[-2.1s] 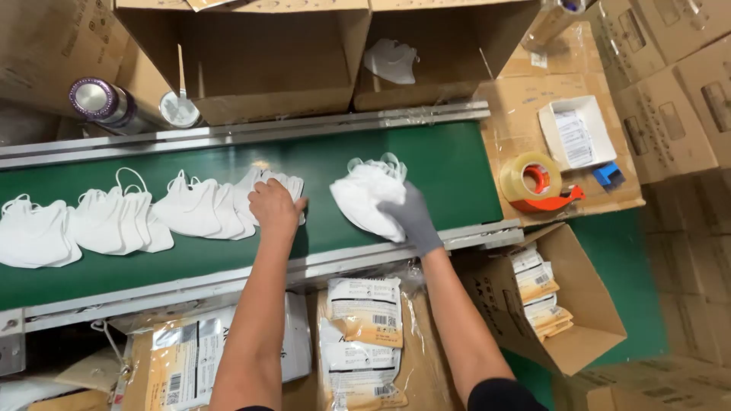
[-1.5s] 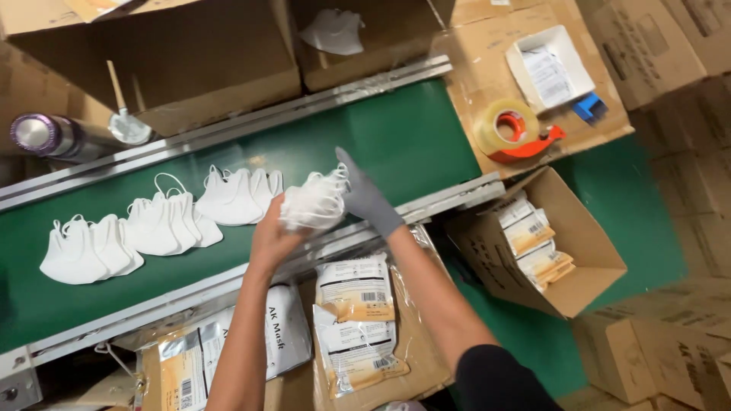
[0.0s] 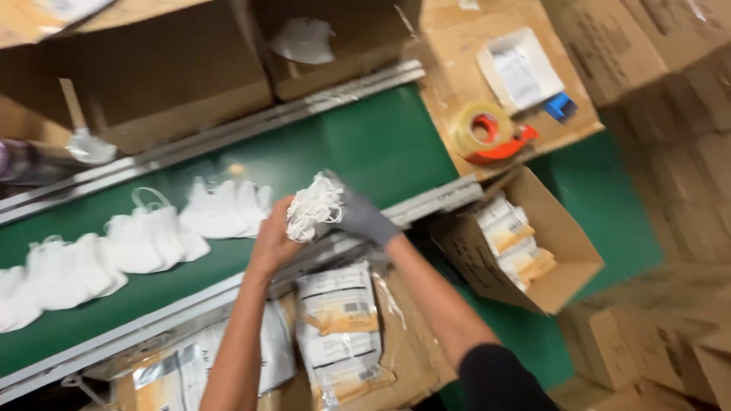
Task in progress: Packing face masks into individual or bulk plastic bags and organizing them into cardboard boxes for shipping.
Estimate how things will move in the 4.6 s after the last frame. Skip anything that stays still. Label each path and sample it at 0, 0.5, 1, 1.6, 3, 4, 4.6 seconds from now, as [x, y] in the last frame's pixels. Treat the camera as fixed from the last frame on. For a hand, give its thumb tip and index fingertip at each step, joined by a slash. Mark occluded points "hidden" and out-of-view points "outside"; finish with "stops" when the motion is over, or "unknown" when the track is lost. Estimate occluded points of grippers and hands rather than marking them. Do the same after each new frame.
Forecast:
stack of white masks: [314, 208] [312, 214] [388, 191] [300, 333] [247, 338] hidden hidden
stack of white masks: [224, 210] [224, 210] [224, 210] [224, 210] [224, 210] [224, 210] [346, 169]
AK Mask plastic bag: [211, 365] [211, 365] [211, 365] [207, 377] [197, 371] outside [330, 375]
left hand: [308, 225]/[294, 195] [301, 243]/[264, 203] [312, 343]/[310, 341] [210, 374]/[205, 373] outside/[234, 400] [210, 396]/[207, 393] [277, 290]/[268, 279]
right hand: [322, 204]/[322, 175] [322, 235]/[327, 191] [344, 240]/[349, 215] [311, 334]/[307, 311] [252, 355]/[244, 335] outside [345, 162]/[377, 161]

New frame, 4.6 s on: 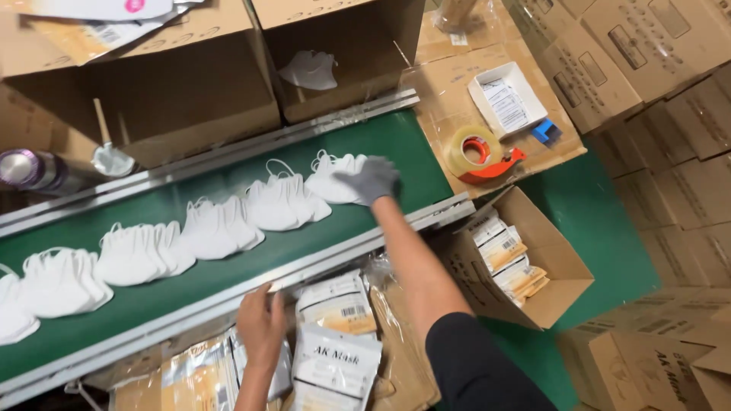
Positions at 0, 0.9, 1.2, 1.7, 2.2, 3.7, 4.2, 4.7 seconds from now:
stack of white masks: [340, 179] [311, 197] [314, 196] [211, 238] [219, 268] [285, 254] [244, 357] [321, 276]
left hand: [279, 296]/[270, 286] [246, 219]/[242, 218] [270, 221]/[235, 206] [211, 266]/[196, 252] [211, 290]/[196, 276] [237, 377]/[237, 378] outside [309, 237]/[293, 205]
right hand: [339, 174]/[369, 173] [305, 200]/[309, 182] [322, 194]/[326, 170] [238, 223]/[230, 202] [230, 286]/[223, 259] [292, 259]/[295, 240] [248, 360]/[247, 343] [330, 277]/[319, 257]

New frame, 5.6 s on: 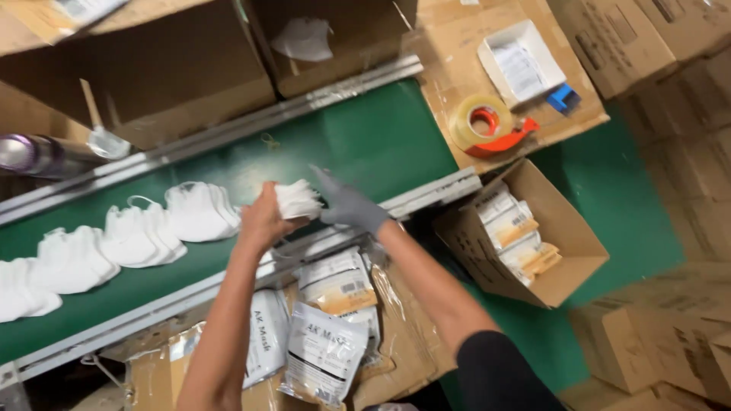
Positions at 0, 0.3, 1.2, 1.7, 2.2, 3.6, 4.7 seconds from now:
stack of white masks: [296, 201] [294, 201] [271, 283] [227, 348] [229, 359] hidden hidden
AK Mask plastic bag: [322, 356] [322, 356] [322, 356] [322, 356] [322, 356] [322, 356] [499, 241]
AK Mask plastic bag: [246, 342] [246, 342] [217, 354] [185, 391] [188, 347] [288, 335] [500, 179]
pile of filled mask bags: [338, 285] [338, 285] [338, 285] [338, 285] [338, 285] [339, 319] [475, 291]
left hand: [306, 223]/[280, 193] [305, 221]/[283, 195] [227, 348]/[220, 345] [194, 377]/[192, 378] [193, 396]/[181, 372] [322, 395]/[296, 336] [219, 335]/[216, 324]
right hand: [320, 207]/[319, 157] [296, 220]/[299, 175] [282, 286]/[288, 259] [230, 344]/[242, 323] [241, 350]/[230, 333] [372, 299]/[370, 312] [522, 254]/[517, 222]

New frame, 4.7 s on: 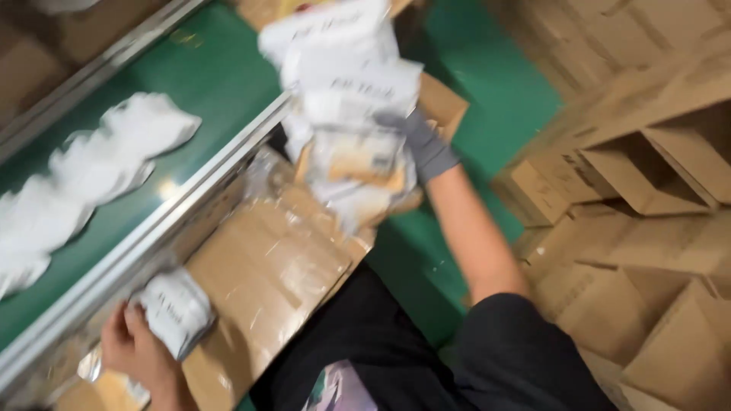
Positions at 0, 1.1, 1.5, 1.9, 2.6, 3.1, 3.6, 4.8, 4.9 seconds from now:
stack of white masks: [151, 123] [151, 123] [151, 123] [151, 123] [151, 123] [151, 123] [151, 123] [221, 86] [220, 126]
AK Mask plastic bag: [331, 51] [398, 133] [396, 129] [392, 132] [398, 121] stops
pile of filled mask bags: [354, 171] [415, 135] [411, 141] [411, 141] hidden hidden hidden hidden hidden
printed paper slip: hidden outside outside outside [392, 123] stops
left hand: [134, 309]/[128, 302] [390, 142]/[371, 115] [391, 109]/[384, 104] outside [292, 41]/[281, 12] outside outside outside outside
right hand: [377, 118]/[369, 91] [420, 136]/[413, 107] [395, 148]/[404, 110] [399, 147]/[405, 114] [422, 99]/[415, 55] [350, 154]/[352, 134] [283, 47]/[291, 29] [187, 82]/[193, 62] [189, 117]/[195, 89]

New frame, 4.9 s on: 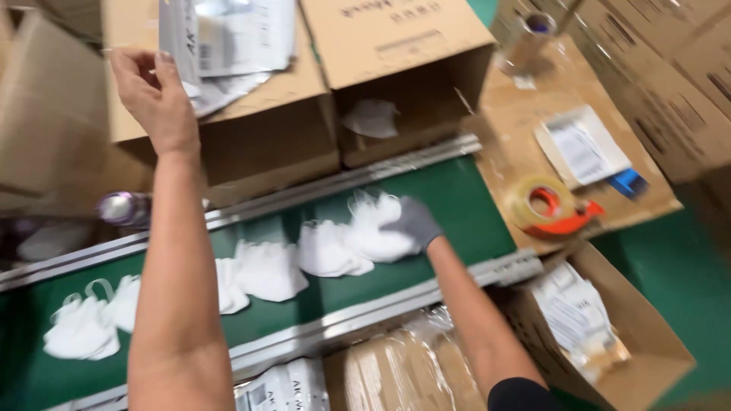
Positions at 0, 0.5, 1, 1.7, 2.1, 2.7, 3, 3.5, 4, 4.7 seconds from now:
stack of white masks: [379, 226] [403, 212] [359, 234] [366, 355] [372, 384] [379, 375] [442, 307] [381, 377] [292, 395] [310, 393]
AK Mask plastic bag: [183, 40] [169, 368] outside [273, 410] [273, 410] [273, 410] [281, 400] outside [260, 406] [300, 359]
left hand: [157, 63]/[153, 72] [84, 393]/[84, 384] [280, 375]/[278, 365] [365, 369]/[359, 346] [380, 393]/[365, 370] [388, 390]/[369, 356] [295, 396]/[289, 387] [298, 390]/[285, 385] [290, 405]/[286, 399] outside
right hand: [388, 225]/[400, 206] [408, 216]/[409, 196] [359, 233]/[378, 210] [402, 359]/[401, 322] [397, 399]/[402, 346] [385, 389]/[382, 350] [417, 355]/[404, 333] [390, 386]/[390, 352] [310, 393]/[301, 389] outside/[316, 397]

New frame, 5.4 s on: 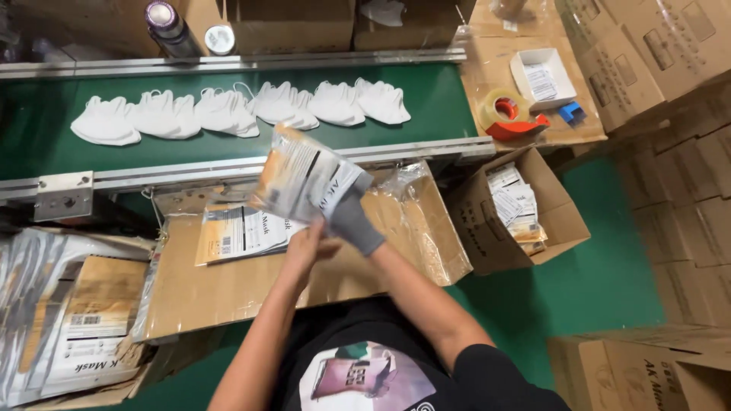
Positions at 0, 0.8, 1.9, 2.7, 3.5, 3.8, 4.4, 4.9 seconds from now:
stack of white masks: [382, 100] [382, 100] [380, 75] [333, 85] [321, 110] [315, 118] [324, 150] [302, 187]
AK Mask plastic bag: [311, 179] [326, 208] [374, 206] stops
left hand: [313, 216]/[320, 211] [315, 166]/[309, 173] [362, 127]/[353, 110] [308, 116]/[301, 112] [321, 137]/[293, 97] [321, 148]/[304, 118] [274, 229]/[272, 230] [265, 229]/[262, 234]
right hand: [320, 192]/[315, 175] [362, 201]/[367, 208] [356, 103]/[371, 93] [326, 100]/[329, 86] [331, 134]/[328, 102] [317, 137]/[324, 106] [331, 158]/[337, 150] [326, 187]/[320, 181]

